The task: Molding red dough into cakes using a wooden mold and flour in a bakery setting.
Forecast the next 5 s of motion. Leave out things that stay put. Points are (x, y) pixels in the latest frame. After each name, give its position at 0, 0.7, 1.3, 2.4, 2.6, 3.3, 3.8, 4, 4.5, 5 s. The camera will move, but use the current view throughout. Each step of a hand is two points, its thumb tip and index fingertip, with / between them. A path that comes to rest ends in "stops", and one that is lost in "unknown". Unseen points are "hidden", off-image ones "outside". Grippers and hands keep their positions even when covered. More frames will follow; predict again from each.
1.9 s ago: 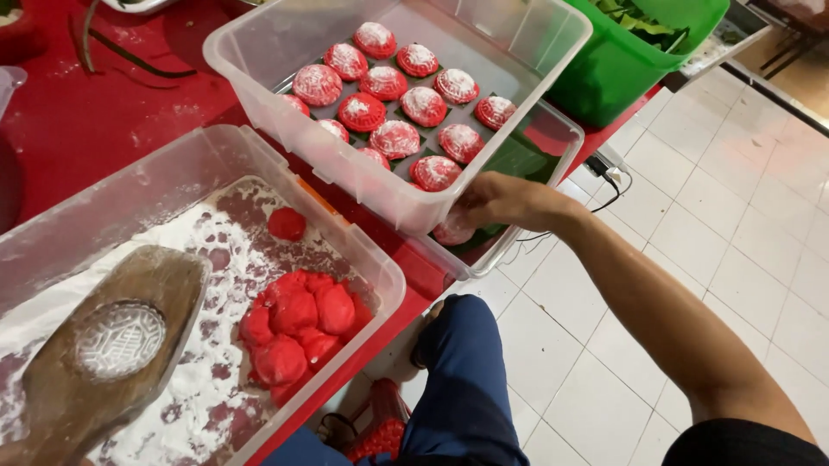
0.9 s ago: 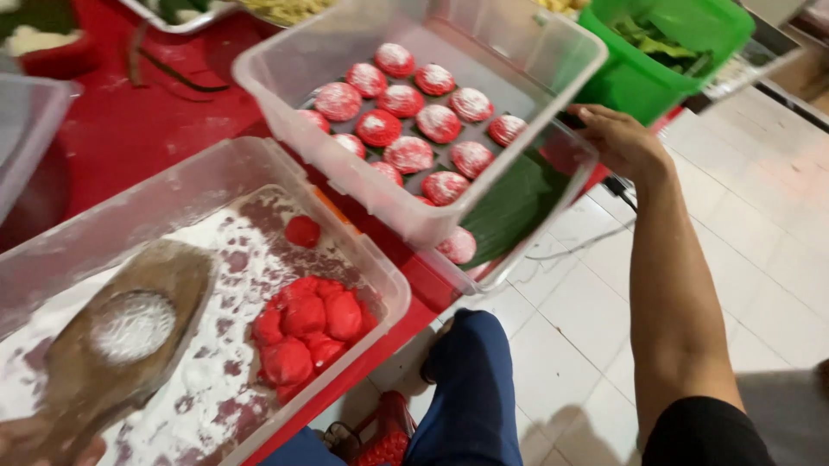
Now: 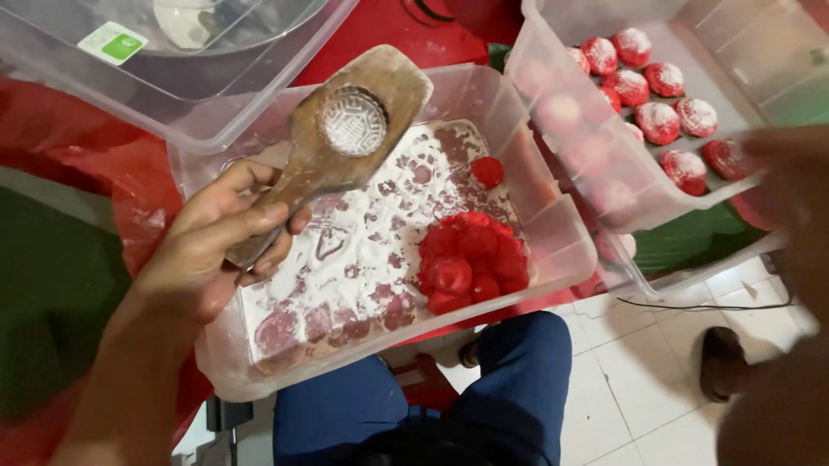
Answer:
wooden cake mold: (337, 145) (332, 155) (333, 154) (335, 151) (334, 148) (323, 162) (324, 167) (327, 170) (373, 190) (399, 190)
red dough ball: (487, 172) hidden hidden (422, 163) (421, 164) (387, 113) (352, 132) (357, 137) hidden hidden
left hand: (283, 212)/(295, 190) (266, 218)/(290, 199) (266, 221)/(294, 196) (274, 213)/(282, 196) (272, 212)/(284, 193) (287, 211)/(286, 203) (289, 219)/(290, 207) (284, 214)/(300, 199) (352, 242)/(350, 220) (381, 225)/(354, 188)
right hand: (667, 227)/(675, 155) (478, 170)/(452, 147) (416, 167)/(411, 175) (415, 145)/(395, 144) (420, 144)/(402, 146) (393, 138)/(369, 84) (356, 151)/(322, 109) (360, 155)/(331, 113) (319, 94)/(367, 143) (348, 120)/(419, 144)

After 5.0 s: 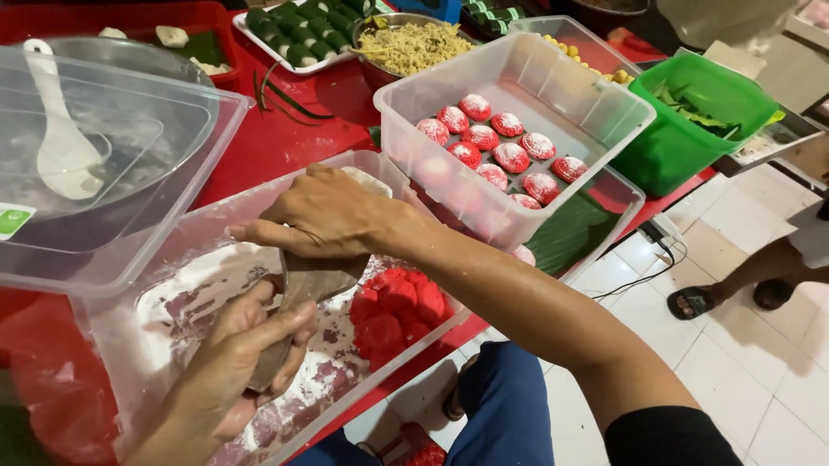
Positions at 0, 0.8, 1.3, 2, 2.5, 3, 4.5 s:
wooden cake mold: (313, 274) (304, 271) (286, 270) (287, 267) (286, 268) (286, 270) (278, 281)
red dough ball: hidden (321, 233) (303, 238) (302, 232) (306, 231) (303, 235) hidden
left hand: (302, 311)/(274, 284) (302, 309)/(298, 275) (291, 301)/(287, 299) (286, 299)/(283, 309) (290, 297)/(281, 302) (298, 298)/(283, 300) (284, 307)/(285, 285)
right hand: (241, 235)/(312, 234) (236, 172)/(227, 227) (274, 209)/(266, 187) (295, 229)/(292, 211) (296, 247)/(287, 219) (271, 199)/(276, 198) (230, 225)/(241, 241)

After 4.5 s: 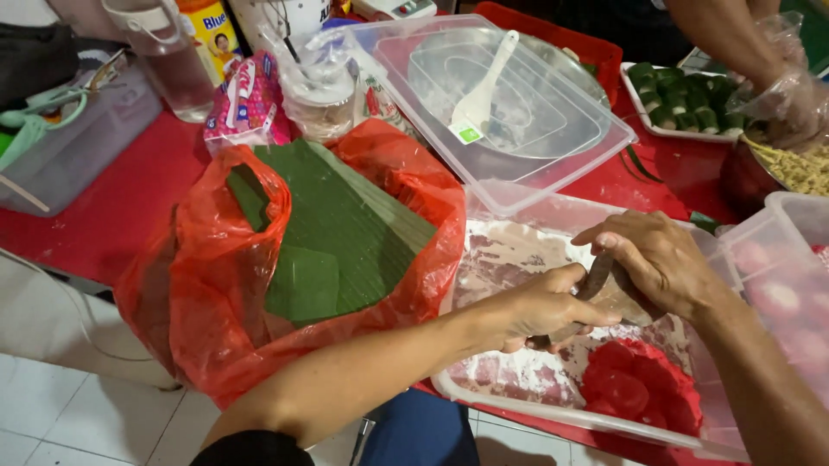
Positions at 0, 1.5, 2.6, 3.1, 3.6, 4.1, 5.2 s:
wooden cake mold: (615, 295) (661, 284) (636, 274) (646, 287) (650, 288) (631, 270) (633, 286)
red dough ball: hidden (693, 272) (668, 259) (669, 288) (697, 273) (664, 256) (681, 272)
left hand: (618, 319)/(605, 300) (654, 304)/(630, 295) (640, 287)/(610, 286) (652, 303)/(627, 296) (642, 303)/(621, 299) (633, 282)/(607, 284) (627, 296)/(602, 294)
right hand: (607, 230)/(578, 241) (701, 194)/(670, 210) (668, 264)/(669, 235) (649, 211)/(625, 236) (718, 190)/(638, 216) (665, 236)/(659, 221) (673, 235)/(653, 231)

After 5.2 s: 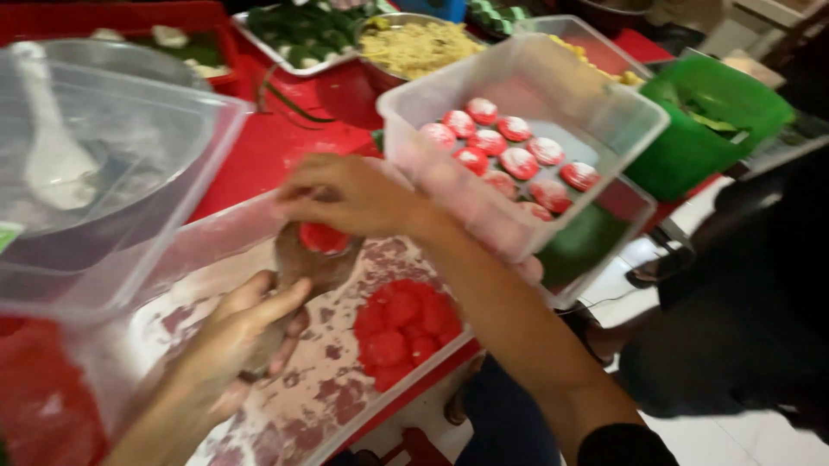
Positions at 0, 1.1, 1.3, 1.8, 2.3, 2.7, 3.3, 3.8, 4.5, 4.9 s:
wooden cake mold: (308, 269) (308, 265) (304, 262) (291, 249) (287, 251) (298, 247) (309, 249) (313, 250) (307, 252) (306, 262)
red dough ball: (324, 234) (335, 242) (320, 235) (299, 230) (297, 226) (310, 223) (318, 224) (325, 225) (319, 223) (324, 229)
green-handled scissors: hidden hidden hidden (763, 84) (781, 74) (762, 124) (642, 238) (593, 232) (596, 248) (596, 248)
left hand: (308, 284)/(290, 298) (304, 281)/(318, 290) (296, 285)/(282, 302) (274, 285)/(287, 287) (277, 283)/(276, 283) (291, 280)/(291, 283) (295, 283)/(288, 288) (306, 282)/(306, 282) (309, 279)/(301, 280) (313, 282)/(303, 283)
right hand: (281, 214)/(278, 213) (270, 207)/(260, 227) (290, 178)/(275, 169) (678, 101)/(686, 77) (772, 67)/(760, 78) (759, 129)/(743, 139) (670, 235)/(661, 253) (612, 232)/(627, 234) (375, 224)/(329, 184) (342, 237)/(303, 224)

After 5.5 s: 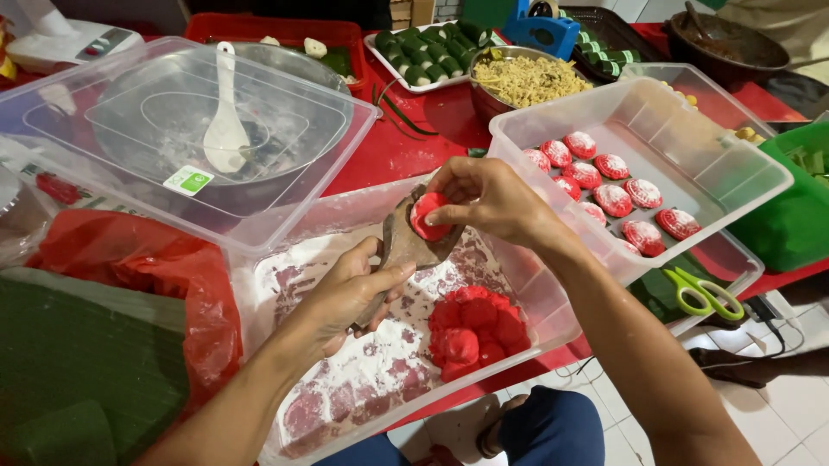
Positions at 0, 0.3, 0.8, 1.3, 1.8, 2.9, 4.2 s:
wooden cake mold: (409, 242) (409, 241) (413, 247) (414, 248) (408, 231) (395, 228) (408, 244)
red dough ball: (431, 216) (431, 215) (437, 225) (440, 223) (426, 206) (410, 203) hidden
left hand: (413, 264)/(402, 263) (412, 264)/(400, 264) (418, 268)/(405, 268) (419, 268)/(406, 262) (408, 254)/(396, 257) (399, 247)/(387, 254) (412, 264)/(400, 259)
right hand: (426, 227)/(427, 193) (426, 224)/(426, 193) (386, 172)/(381, 173) (385, 152)/(385, 190) (414, 158)/(407, 164) (408, 211)/(403, 178) (373, 178)/(358, 172)

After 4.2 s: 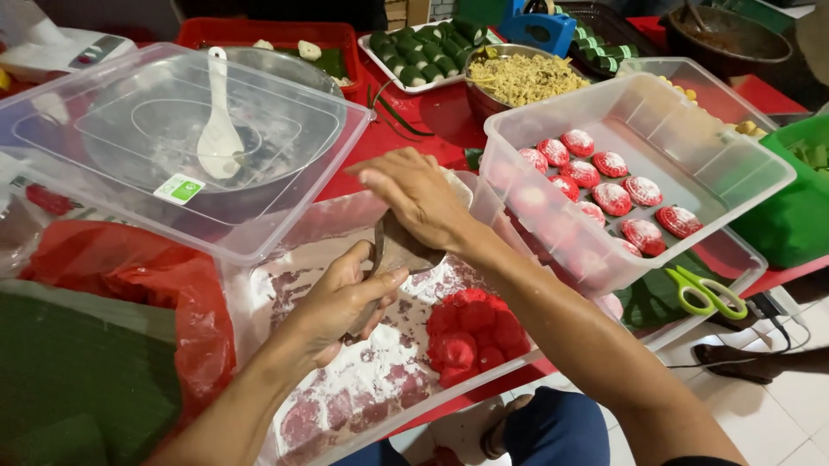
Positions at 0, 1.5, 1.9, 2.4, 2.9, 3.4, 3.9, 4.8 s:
red dough ball: hidden (436, 221) (432, 238) (438, 224) (435, 230) (425, 236) (429, 236) (435, 222)
right hand: (366, 183)/(351, 176) (734, 193)/(707, 201) (373, 168)/(386, 194) (393, 150)/(382, 158) (377, 147)/(380, 179) (373, 179)/(352, 174) (377, 169)/(357, 170) (439, 108)/(377, 151)

